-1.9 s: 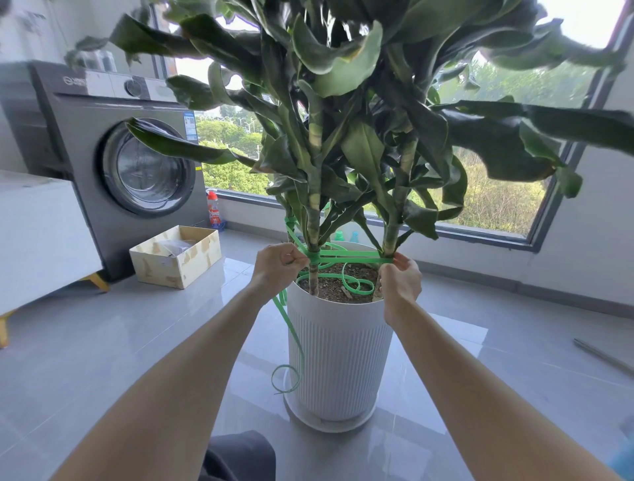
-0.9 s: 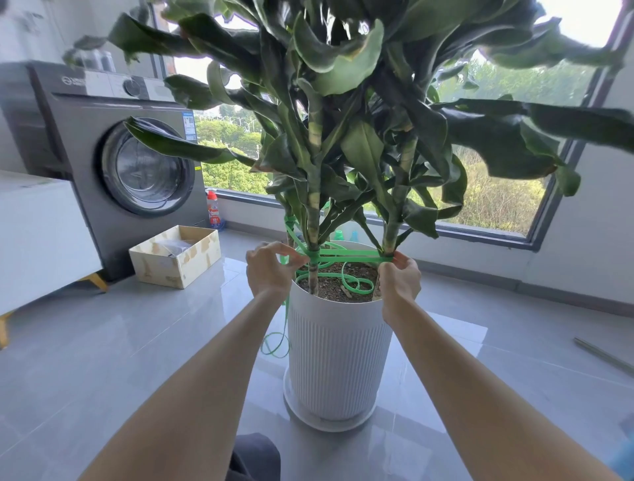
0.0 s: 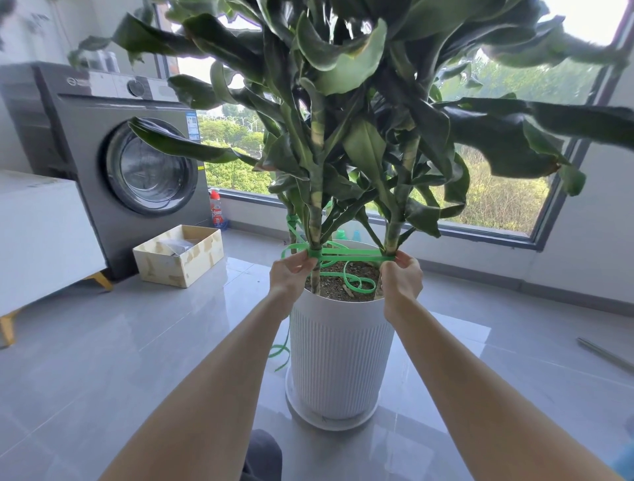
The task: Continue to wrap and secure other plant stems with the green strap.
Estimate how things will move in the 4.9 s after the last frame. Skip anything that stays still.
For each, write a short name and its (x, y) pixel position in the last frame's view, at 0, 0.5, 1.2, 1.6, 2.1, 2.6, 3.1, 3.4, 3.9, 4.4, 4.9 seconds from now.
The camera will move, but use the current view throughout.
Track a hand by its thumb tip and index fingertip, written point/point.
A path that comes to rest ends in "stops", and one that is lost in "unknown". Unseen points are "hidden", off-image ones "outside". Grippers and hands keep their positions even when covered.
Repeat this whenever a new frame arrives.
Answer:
left hand: (316, 262)/(312, 253) (315, 258)/(314, 248) (319, 262)/(323, 253) (322, 262)/(323, 255) (332, 263)/(336, 252) (332, 264)/(331, 253) (292, 283)/(288, 279) (286, 290)/(295, 294) (287, 287)/(298, 284) (290, 285)/(293, 274) (298, 272)/(310, 273)
right hand: (387, 269)/(395, 251) (386, 270)/(395, 252) (385, 269)/(393, 252) (391, 267)/(394, 252) (392, 265)/(395, 252) (404, 257)/(384, 259) (394, 254)/(375, 257) (394, 254)/(377, 256) (395, 254)/(378, 256) (396, 254)/(377, 256) (390, 255)/(377, 257)

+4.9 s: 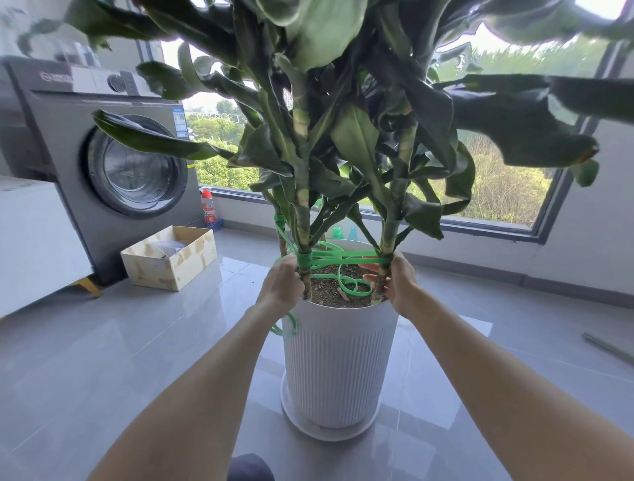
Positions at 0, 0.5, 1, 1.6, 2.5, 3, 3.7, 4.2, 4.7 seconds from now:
left hand: (288, 277)/(301, 278) (294, 281)/(306, 283) (293, 283)/(306, 284) (292, 282)/(306, 282) (304, 269)/(305, 254) (311, 262)/(306, 254) stops
right hand: (388, 256)/(374, 258) (390, 254)/(368, 252) (389, 255)/(375, 257) (392, 253)/(377, 253) (400, 250)/(400, 263) (400, 250)/(401, 269) (398, 248)/(406, 272) (393, 247)/(421, 238) (397, 248)/(396, 245)

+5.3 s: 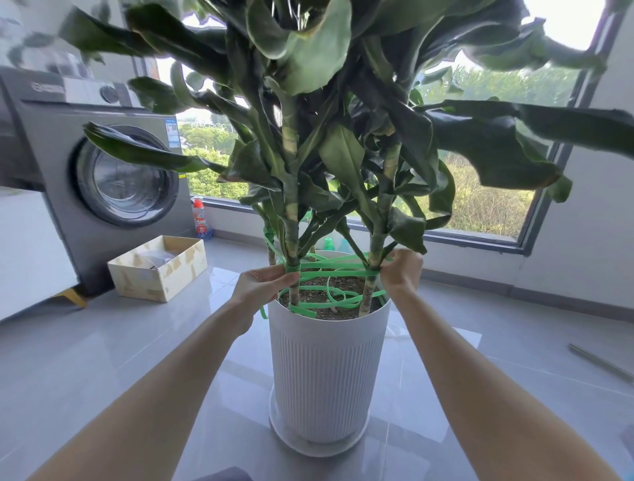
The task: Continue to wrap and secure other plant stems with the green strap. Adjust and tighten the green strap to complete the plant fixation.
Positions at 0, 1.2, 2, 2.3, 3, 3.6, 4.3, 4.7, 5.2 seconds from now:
left hand: (298, 272)/(295, 264) (297, 273)/(292, 264) (297, 275)/(292, 266) (298, 276)/(292, 265) (298, 276)/(293, 267) (290, 281)/(284, 279) (366, 282)/(363, 298) (366, 282)/(374, 291) (333, 285)/(340, 301)
right hand: (384, 262)/(384, 261) (384, 258)/(382, 255) (384, 263)/(387, 257) (385, 263)/(387, 259) (385, 275)/(386, 272) (377, 315)/(373, 321) (360, 380)/(357, 400) (360, 399)/(357, 412) (365, 389)/(360, 384)

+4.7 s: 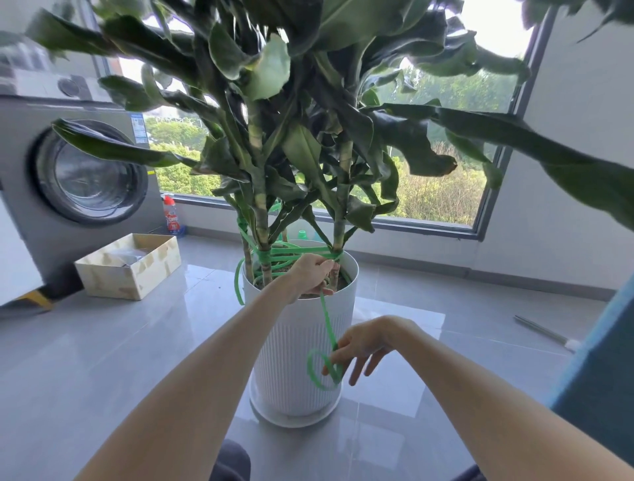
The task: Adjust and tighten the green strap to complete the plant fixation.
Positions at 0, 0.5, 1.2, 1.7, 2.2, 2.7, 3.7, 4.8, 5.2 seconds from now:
green plastic strap: (293, 253) (295, 252) (289, 256) (288, 256) (287, 255) (286, 255) (266, 256) (282, 256) (285, 256)
left hand: (330, 262)/(338, 269) (301, 265)/(308, 280) (257, 262)/(254, 267) (255, 258)/(255, 265) (254, 259)/(255, 265) (251, 259)/(251, 264) (254, 258)/(252, 259) (256, 254)/(254, 249) (257, 258)/(256, 253)
right hand: (327, 360)/(325, 373) (331, 352)/(328, 351) (346, 253)/(350, 247) (338, 253)/(346, 244) (340, 250)/(343, 250) (320, 252)/(320, 246) (269, 256)/(269, 251) (299, 256)/(295, 244) (306, 256)/(305, 250)

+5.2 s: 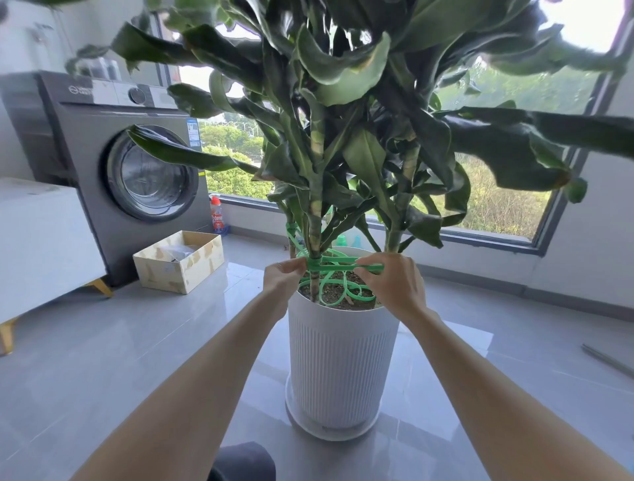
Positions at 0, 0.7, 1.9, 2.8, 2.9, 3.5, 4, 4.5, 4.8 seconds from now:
left hand: (307, 266)/(305, 260) (315, 261)/(317, 260) (307, 269)/(317, 262) (309, 267)/(321, 259) (309, 267)/(319, 259) (307, 269)/(319, 260) (306, 268)/(318, 262) (303, 266)/(318, 258) (300, 271)/(314, 262)
right hand: (357, 267)/(356, 260) (406, 255)/(388, 264) (377, 252)/(360, 285) (375, 266)/(355, 263) (374, 266)/(358, 263) (381, 260)/(375, 260) (394, 260)/(396, 255) stops

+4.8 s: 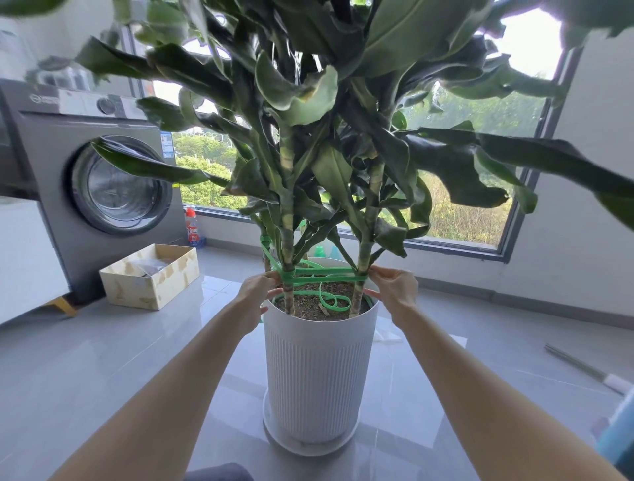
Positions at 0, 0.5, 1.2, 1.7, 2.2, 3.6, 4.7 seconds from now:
green plastic strap: (313, 277) (312, 276) (312, 277) (319, 272) (338, 272) (311, 276) (306, 277)
left hand: (274, 283)/(288, 274) (278, 284)/(288, 273) (277, 283)/(283, 277) (333, 287)/(331, 277) (348, 284)/(344, 282) (306, 306)/(302, 307) (271, 300)/(282, 301)
right hand: (366, 273)/(368, 269) (369, 280)/(368, 297) (370, 283)/(373, 312) (380, 288)/(364, 286) (373, 285)/(365, 292) (346, 274)/(349, 273) (343, 264)/(330, 261)

